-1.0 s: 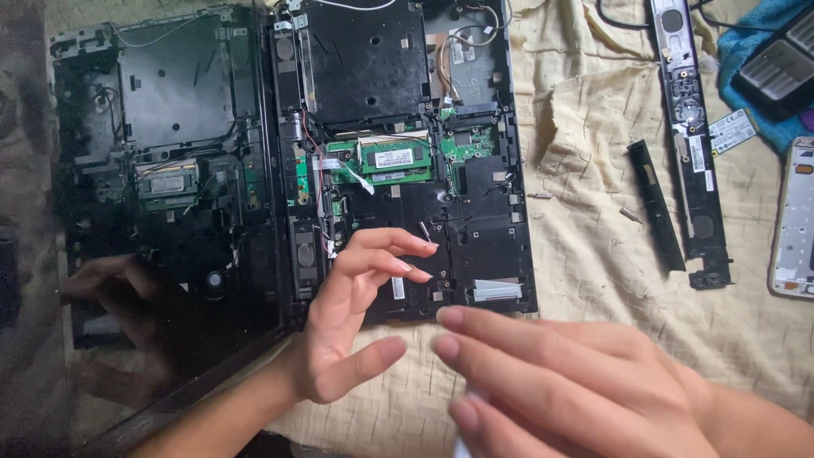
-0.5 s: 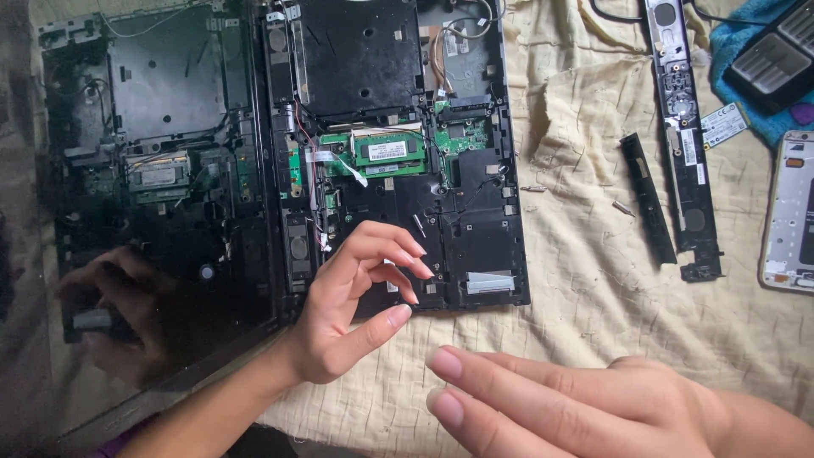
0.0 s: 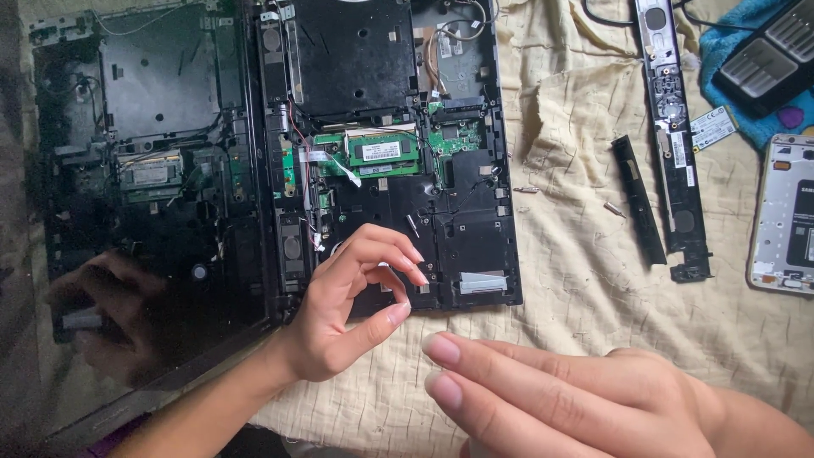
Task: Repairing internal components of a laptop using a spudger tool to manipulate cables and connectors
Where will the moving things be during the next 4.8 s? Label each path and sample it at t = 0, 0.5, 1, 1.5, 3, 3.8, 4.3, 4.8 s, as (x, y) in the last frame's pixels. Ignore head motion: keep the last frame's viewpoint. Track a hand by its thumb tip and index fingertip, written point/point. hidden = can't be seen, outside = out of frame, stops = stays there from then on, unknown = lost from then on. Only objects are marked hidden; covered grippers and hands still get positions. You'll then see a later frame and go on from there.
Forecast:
silver-white pen-shaped tool: (455, 414) (459, 407) (410, 287) (478, 235) hidden hidden hidden (691, 93)
left hand: (400, 312)/(411, 274) (401, 311)/(414, 285) (401, 297)/(400, 296) (408, 301)/(418, 292) (397, 299)/(412, 292) (401, 300)/(413, 293) (397, 297)/(411, 295) (398, 301)/(418, 297)
right hand: (472, 408)/(450, 385) (448, 402)/(433, 349) (449, 304)/(425, 281) (496, 244)/(493, 226) (498, 196)/(478, 160) (616, 91)/(600, 65) (599, 125)/(595, 120) (721, 86)/(694, 73)

